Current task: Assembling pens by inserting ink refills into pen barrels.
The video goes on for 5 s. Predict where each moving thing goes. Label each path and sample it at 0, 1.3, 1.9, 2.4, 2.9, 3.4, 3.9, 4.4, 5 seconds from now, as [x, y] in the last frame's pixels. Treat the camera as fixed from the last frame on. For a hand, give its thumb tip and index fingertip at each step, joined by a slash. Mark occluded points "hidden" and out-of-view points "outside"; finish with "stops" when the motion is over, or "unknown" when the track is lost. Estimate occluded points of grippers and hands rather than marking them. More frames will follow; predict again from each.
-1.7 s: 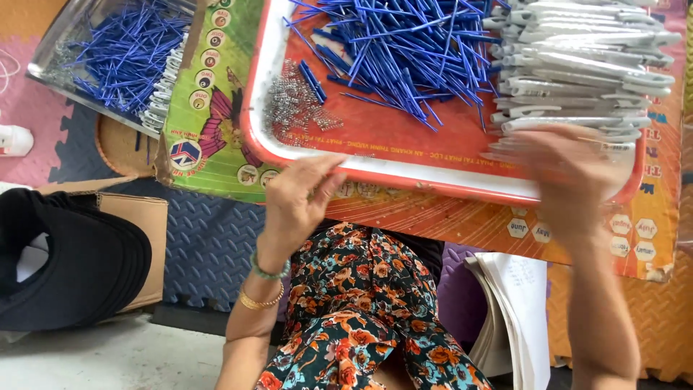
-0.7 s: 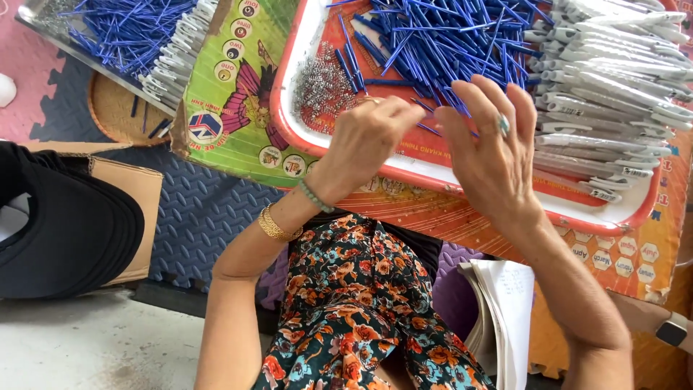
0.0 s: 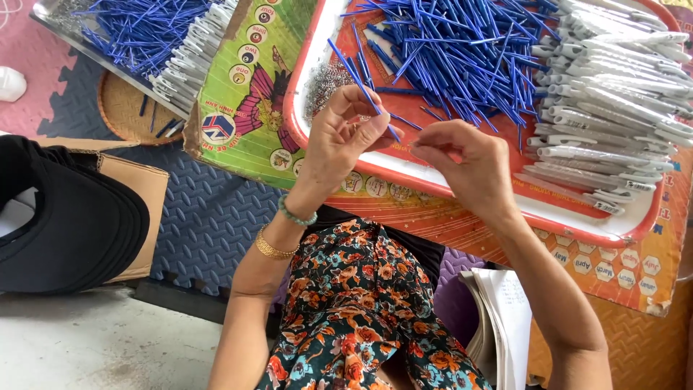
thin blue ink refill: [363, 90] [371, 107] [350, 115] [397, 107] [420, 119] [406, 112] [424, 108] hidden hidden
white pen barrel: hidden hidden hidden [630, 162] [538, 194] [503, 187] [465, 150] [395, 115] [380, 128]
left hand: [385, 119]/[381, 101] [395, 134]/[394, 118] [373, 140]/[363, 136] [413, 142]/[415, 130] [438, 142]/[435, 134] [433, 137]/[431, 126] [462, 163]/[462, 119] [397, 121]/[402, 78] [380, 131]/[400, 97]
right hand: [412, 149]/[415, 135] [420, 124]/[427, 114] [513, 133]/[523, 121] [604, 158]/[612, 150] [555, 198]/[567, 196] [528, 198]/[530, 191] [491, 169]/[482, 156] [439, 146]/[447, 128] [451, 141]/[459, 137]

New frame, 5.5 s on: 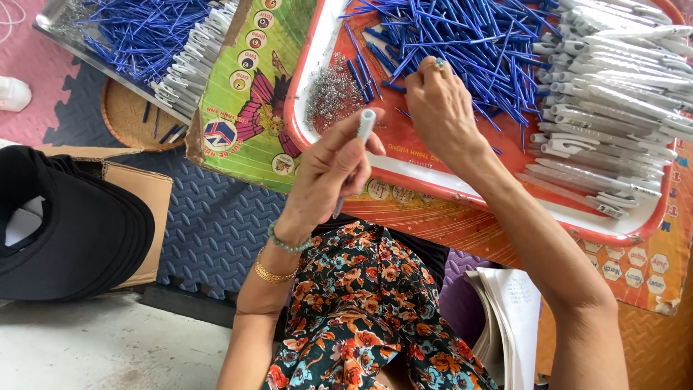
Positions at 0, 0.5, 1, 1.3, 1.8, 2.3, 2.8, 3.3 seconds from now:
white pen barrel: [358, 141] [410, 162] [432, 167] [426, 170] [432, 182] [451, 193] [474, 205] [472, 196]
dark blue pen plunger: [401, 89] [460, 177] [504, 168] [500, 141] [486, 162] [509, 169] [584, 180] [544, 165]
left hand: [360, 144]/[379, 110] [430, 174]/[433, 165] [452, 183]/[460, 176] [432, 177]/[451, 155] [445, 192]/[463, 165] [448, 194]/[472, 176] [470, 200]/[491, 198] [473, 186]/[501, 192]
right hand: [422, 94]/[420, 92] [449, 179]/[454, 167] [535, 154]/[518, 157] [529, 129]/[526, 129] [501, 147]/[500, 142] [513, 156]/[500, 153] [540, 172]/[543, 164] [521, 161]/[536, 149]

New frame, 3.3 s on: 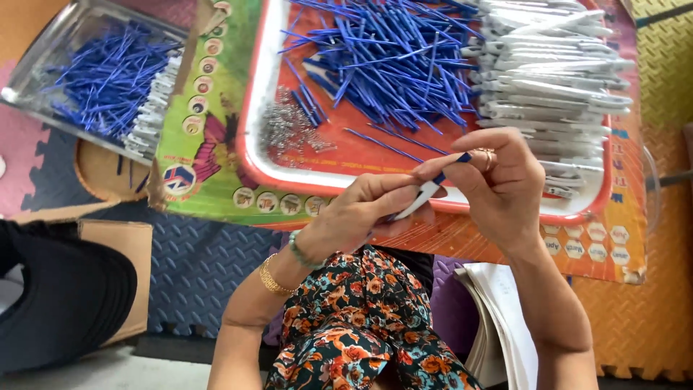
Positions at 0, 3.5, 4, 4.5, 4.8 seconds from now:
metal tray of pen parts: [103, 78] outside outside [512, 7] outside
right hand: [448, 163]/[458, 151] outside outside outside outside

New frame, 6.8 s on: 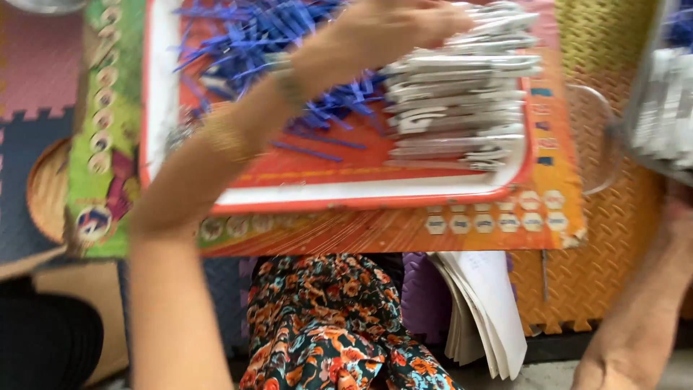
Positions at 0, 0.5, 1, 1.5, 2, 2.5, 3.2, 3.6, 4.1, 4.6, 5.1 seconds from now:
thin blue ink refill: hidden hidden hidden hidden [301, 140] [404, 105] [343, 153] [333, 144] [333, 146] [329, 140] [161, 142]
dark blue pen plunger: hidden hidden hidden hidden hidden hidden hidden [247, 113] [296, 157] [300, 171] [300, 171]
thin blue ink refill: [303, 152] [311, 152] [327, 141] [303, 172] [264, 181] [264, 181] [264, 181] hidden hidden hidden hidden
thin blue ink refill: [327, 139] [327, 139] [329, 143] [315, 154] [302, 164] [289, 174] stops
left hand: [471, 22]/[449, 44] [314, 161]/[321, 155] [325, 154]/[324, 138] [299, 171]/[298, 170] [284, 167]/[304, 154] [249, 132]/[258, 133] [271, 139]/[264, 130] [229, 115]/[229, 95] [276, 168]/[279, 158] [219, 149]/[219, 129] [132, 147]/[134, 132]

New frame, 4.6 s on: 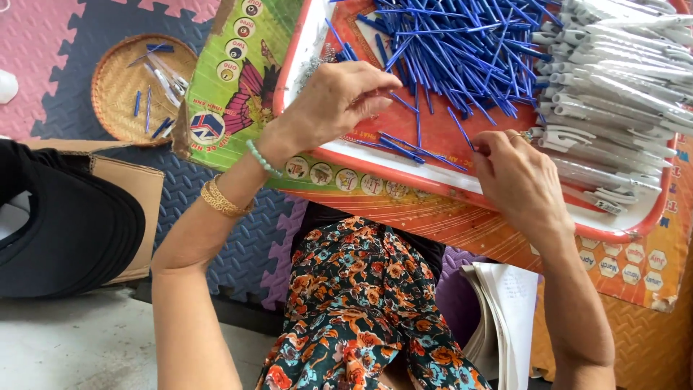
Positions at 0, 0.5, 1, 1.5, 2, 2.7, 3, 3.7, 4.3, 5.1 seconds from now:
thin blue ink refill: [462, 131] [343, 76] [304, 73] [316, 73] [322, 72] [336, 80] [332, 80] [328, 86] [383, 95] [396, 88]
white pen barrel: hidden hidden hidden hidden hidden hidden hidden [573, 172] [564, 192] [469, 140]
left hand: [390, 103]/[398, 84] [338, 72]/[348, 58] [294, 65]/[302, 43] [314, 73]/[309, 35] [315, 73]/[305, 31] [337, 88]/[339, 49] [328, 80]/[328, 44] [331, 84]/[329, 50] [387, 93]/[390, 55] [416, 114]/[429, 78]
right hand: [476, 156]/[476, 145] [393, 117]/[393, 110] [376, 113]/[385, 102] [399, 122]/[401, 109] [404, 129]/[405, 120] [383, 120]/[389, 118] [400, 162]/[402, 151] [558, 181]/[559, 163] [550, 189]/[578, 192] [493, 155]/[484, 144]

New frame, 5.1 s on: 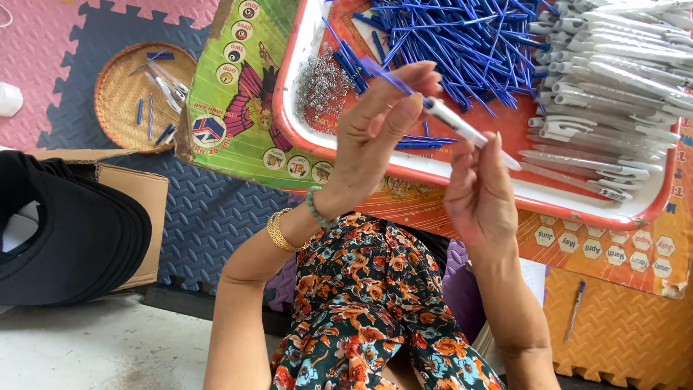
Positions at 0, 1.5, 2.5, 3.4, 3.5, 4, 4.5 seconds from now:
white pen barrel: [471, 132] [451, 153] [446, 157] [487, 143] [497, 135] hidden hidden
dark blue pen plunger: [417, 145] [540, 114] [513, 137] [504, 129] [511, 115] hidden hidden
left hand: [416, 106]/[427, 69] [440, 162]/[467, 132] [451, 166]/[469, 138] [471, 156]/[491, 126] [486, 157]/[504, 128] [458, 129]/[468, 72] [390, 97]/[398, 83]
right hand: [496, 146]/[486, 136] [530, 121]/[537, 111] [522, 132]/[517, 126] [486, 168]/[493, 131] [446, 191]/[458, 174] [591, 234]/[593, 224] unknown

